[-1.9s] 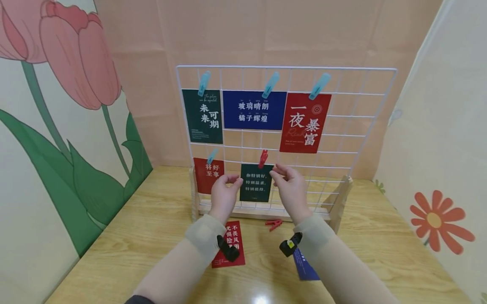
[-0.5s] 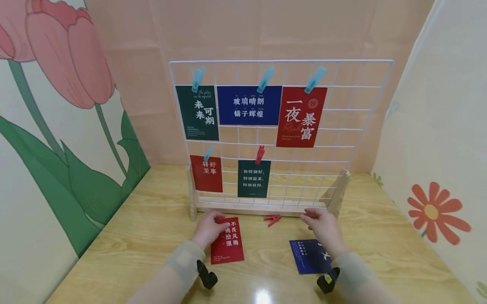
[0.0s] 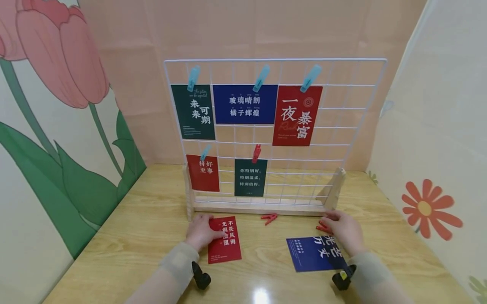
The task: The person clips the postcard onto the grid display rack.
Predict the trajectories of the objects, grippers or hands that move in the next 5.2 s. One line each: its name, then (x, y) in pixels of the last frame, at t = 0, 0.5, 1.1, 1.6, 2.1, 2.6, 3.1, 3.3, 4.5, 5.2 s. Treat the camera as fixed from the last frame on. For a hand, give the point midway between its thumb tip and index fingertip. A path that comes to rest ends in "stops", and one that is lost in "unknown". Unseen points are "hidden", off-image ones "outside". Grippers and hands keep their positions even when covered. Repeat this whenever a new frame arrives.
red postcard with 不畏风雨 无惧险阻 text: (224, 240) (224, 244) (224, 245) (224, 244) (224, 244) (225, 243) (230, 240) (232, 238) (264, 212) (283, 194)
red clothespin: (323, 227) (322, 226) (322, 225) (318, 225) (316, 224) (318, 220) (318, 218) (316, 216) (315, 192) (316, 171)
left hand: (228, 225) (229, 227) (228, 228) (228, 228) (225, 224) (225, 218) (228, 216) (228, 214) (257, 190) (279, 175)
right hand: (333, 216) (332, 225) (329, 231) (325, 232) (322, 230) (322, 225) (321, 213) (320, 209) (325, 186) (329, 168)

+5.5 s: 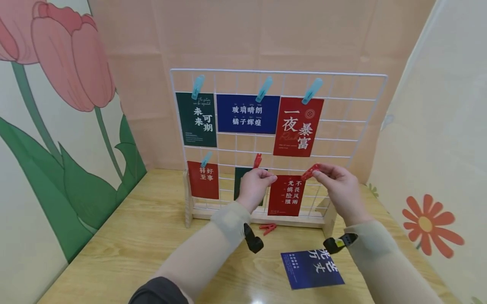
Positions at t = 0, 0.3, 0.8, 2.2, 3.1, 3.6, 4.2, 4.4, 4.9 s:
blue postcard with 光芒万丈 text: (312, 269) (312, 269) (312, 269) (312, 269) (312, 269) (311, 268) (309, 278) stops
red clothespin: (310, 172) (304, 167) (299, 166) (295, 166) stops
left hand: (284, 177) (286, 174) (285, 174) (279, 181) (268, 211) (274, 224) (276, 230) stops
right hand: (323, 169) (319, 162) (314, 161) (317, 172) (339, 242) (339, 276) (330, 269) stops

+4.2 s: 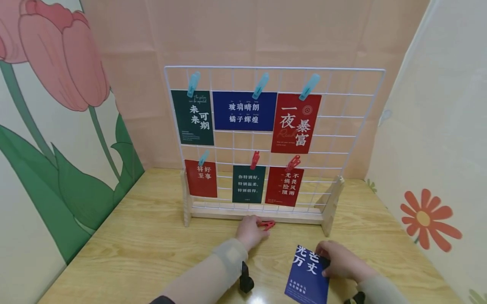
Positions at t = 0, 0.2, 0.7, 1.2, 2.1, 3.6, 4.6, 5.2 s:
blue postcard with 光芒万丈 text: (309, 275) (309, 275) (308, 274) (307, 273) (314, 253) (319, 192) (320, 187) (321, 187)
red clothespin: (267, 225) (267, 224) (265, 224) (267, 227) (271, 227) (293, 202) (309, 176) (319, 167)
left hand: (275, 228) (274, 228) (273, 227) (275, 227) (280, 227) (299, 198) (316, 175) (325, 167)
right hand: (330, 266) (330, 265) (332, 266) (331, 265) (339, 232) (346, 178) (345, 174) (352, 165)

